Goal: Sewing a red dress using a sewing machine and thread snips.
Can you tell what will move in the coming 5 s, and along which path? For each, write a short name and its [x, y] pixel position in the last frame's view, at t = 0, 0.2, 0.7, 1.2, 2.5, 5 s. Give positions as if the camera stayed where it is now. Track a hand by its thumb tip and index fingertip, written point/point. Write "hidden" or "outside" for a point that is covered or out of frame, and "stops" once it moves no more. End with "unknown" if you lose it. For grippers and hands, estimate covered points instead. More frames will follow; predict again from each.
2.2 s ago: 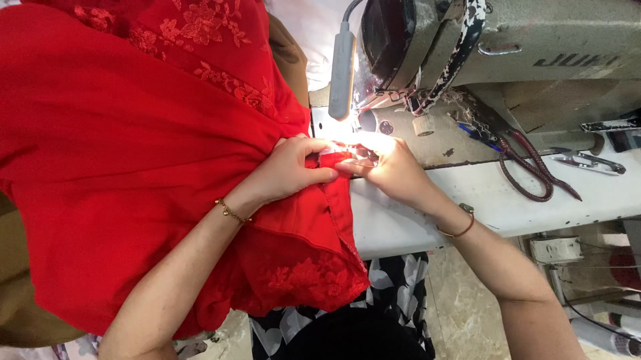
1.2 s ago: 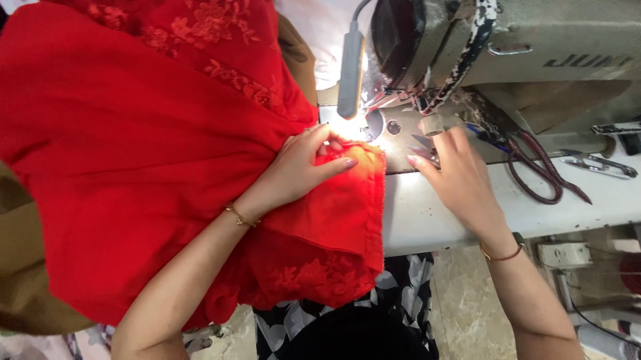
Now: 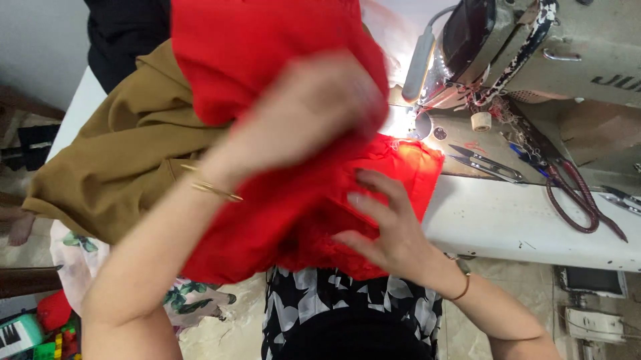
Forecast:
red dress: [285, 150] [296, 139] [288, 137] [257, 132] [231, 126] [247, 143]
left hand: [364, 103]/[368, 102] [380, 175]/[393, 172] [204, 90]/[206, 73] [101, 76]/[87, 37] unknown
right hand: [342, 232]/[355, 188] [339, 226]/[349, 201] [356, 239]/[353, 194] [433, 219]/[427, 176] [330, 184]/[327, 128] [305, 90]/[291, 100]

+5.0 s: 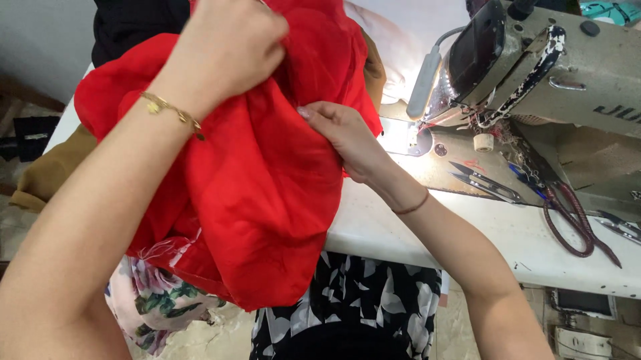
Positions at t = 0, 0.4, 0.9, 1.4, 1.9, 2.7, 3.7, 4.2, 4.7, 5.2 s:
red dress: [250, 155] [246, 141] [249, 163] [252, 168] [255, 169] [253, 174] [276, 146] [269, 148] [275, 146] [274, 149]
left hand: [269, 37]/[258, 39] outside [274, 68]/[275, 51] [262, 59]/[274, 31] [288, 125]/[274, 106] [285, 136]/[282, 121] unknown
right hand: [311, 108]/[296, 116] [362, 82]/[359, 89] [293, 135]/[302, 105] [335, 116]/[337, 108] [346, 111]/[342, 95] [350, 128]/[343, 116] [341, 177]/[353, 124] [427, 218]/[414, 203] [409, 175]/[417, 159] [411, 164]/[413, 159]

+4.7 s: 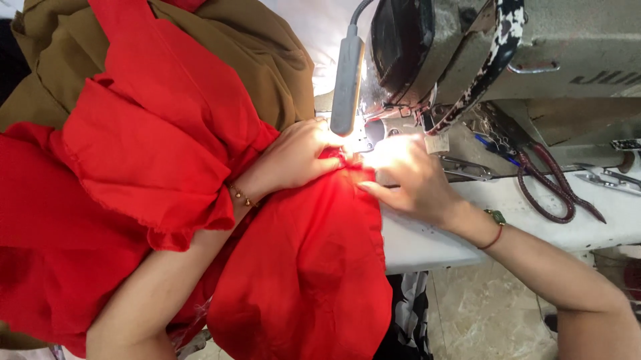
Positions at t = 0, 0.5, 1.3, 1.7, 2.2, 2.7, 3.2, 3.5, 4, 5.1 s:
red dress: [190, 195] [192, 197] [190, 222] [188, 231] [189, 245] [186, 206] [194, 188] stops
left hand: [343, 163]/[347, 150] [347, 169]/[342, 144] [252, 326]/[207, 324] [224, 334]/[218, 333] [102, 301]/[95, 310] [332, 199]/[340, 177] [362, 256]/[347, 187] [363, 245]/[347, 186] [368, 241]/[357, 177] [367, 238]/[360, 176]
right hand: [361, 187]/[366, 167] [363, 169]/[365, 161] [358, 188]/[355, 169] [360, 196]/[356, 178] [353, 212]/[359, 177] [359, 206]/[362, 169] [361, 204]/[362, 168] [364, 201]/[365, 170] [376, 143]/[387, 137] [406, 134]/[402, 127]

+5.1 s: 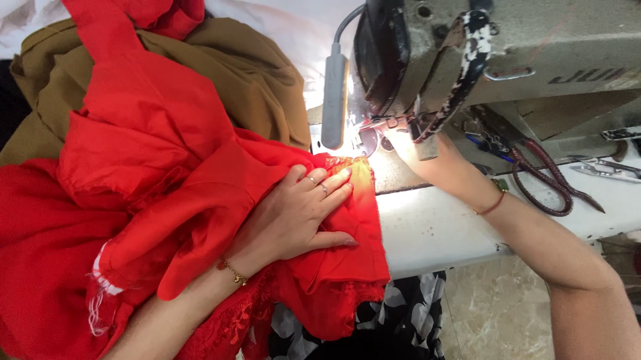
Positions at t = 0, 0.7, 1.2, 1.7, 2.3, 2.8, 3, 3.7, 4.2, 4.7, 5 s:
red dress: [180, 205] [178, 192] [179, 188] [183, 185] [180, 188] [177, 185] [177, 184] [176, 183] [168, 185] [169, 189] [171, 190]
left hand: [357, 241]/[346, 180] [354, 217]/[347, 169] [355, 212]/[345, 163] [353, 210]/[343, 169] [356, 212]/[344, 155] [349, 213]/[344, 166] [348, 215]/[343, 166] [348, 211]/[343, 165] [341, 210]/[336, 163] [343, 219]/[337, 171] [343, 226]/[337, 181]
right hand: [391, 135]/[387, 128] [374, 179]/[366, 159] [371, 168]/[367, 145] [385, 144]/[383, 127] [372, 137]/[376, 133] [377, 140]/[378, 136] [376, 142]/[372, 132] [383, 143]/[378, 132] [593, 163]/[608, 150] [580, 162]/[577, 152] [588, 166]/[585, 152]

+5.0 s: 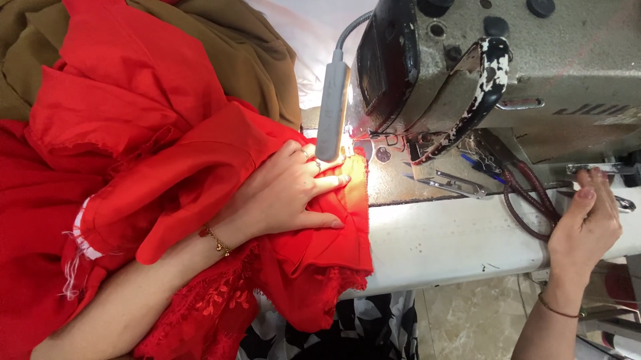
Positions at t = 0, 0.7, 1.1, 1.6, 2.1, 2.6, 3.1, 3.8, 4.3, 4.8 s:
red dress: [170, 175] [168, 183] [178, 209] [181, 227] [176, 231] [171, 232] [168, 229] [176, 222] [172, 211] [176, 200]
left hand: [341, 227]/[339, 182] [339, 238]/[340, 194] [354, 343]/[335, 271] [331, 302]/[342, 274] [304, 232]/[315, 220] [313, 207]/[308, 198] [318, 211]/[313, 217] [356, 302]/[347, 237] [359, 297]/[358, 239] [358, 282]/[355, 223]
right hand: [588, 188]/[586, 174] [584, 201]/[597, 175] [412, 242]/[406, 214] [379, 271]/[371, 243] [353, 235]/[352, 224] [346, 206]/[361, 209] [346, 222]/[347, 214] [375, 276]/[369, 261] [373, 193]/[360, 161] [372, 197]/[361, 166]

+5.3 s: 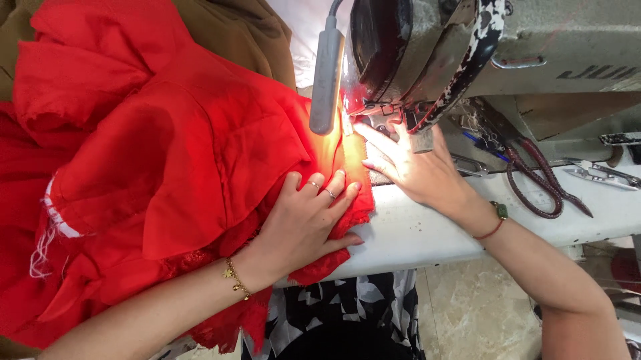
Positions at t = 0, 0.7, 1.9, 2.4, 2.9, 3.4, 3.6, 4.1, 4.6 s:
left hand: [358, 245]/[354, 184] [355, 222]/[348, 163] [335, 156]/[324, 146] [344, 174]/[329, 159] [338, 155]/[328, 125] [334, 150]/[331, 118] [348, 161]/[336, 146] [345, 176]/[336, 170] [336, 212]/[342, 190]
right hand: [368, 167]/[360, 127] [369, 169]/[361, 128] [363, 172]/[362, 156] [357, 165]/[363, 155] [364, 152]/[364, 148] [362, 152]/[362, 148] [363, 151]/[365, 148] [364, 160]/[362, 153] [374, 204]/[366, 188]

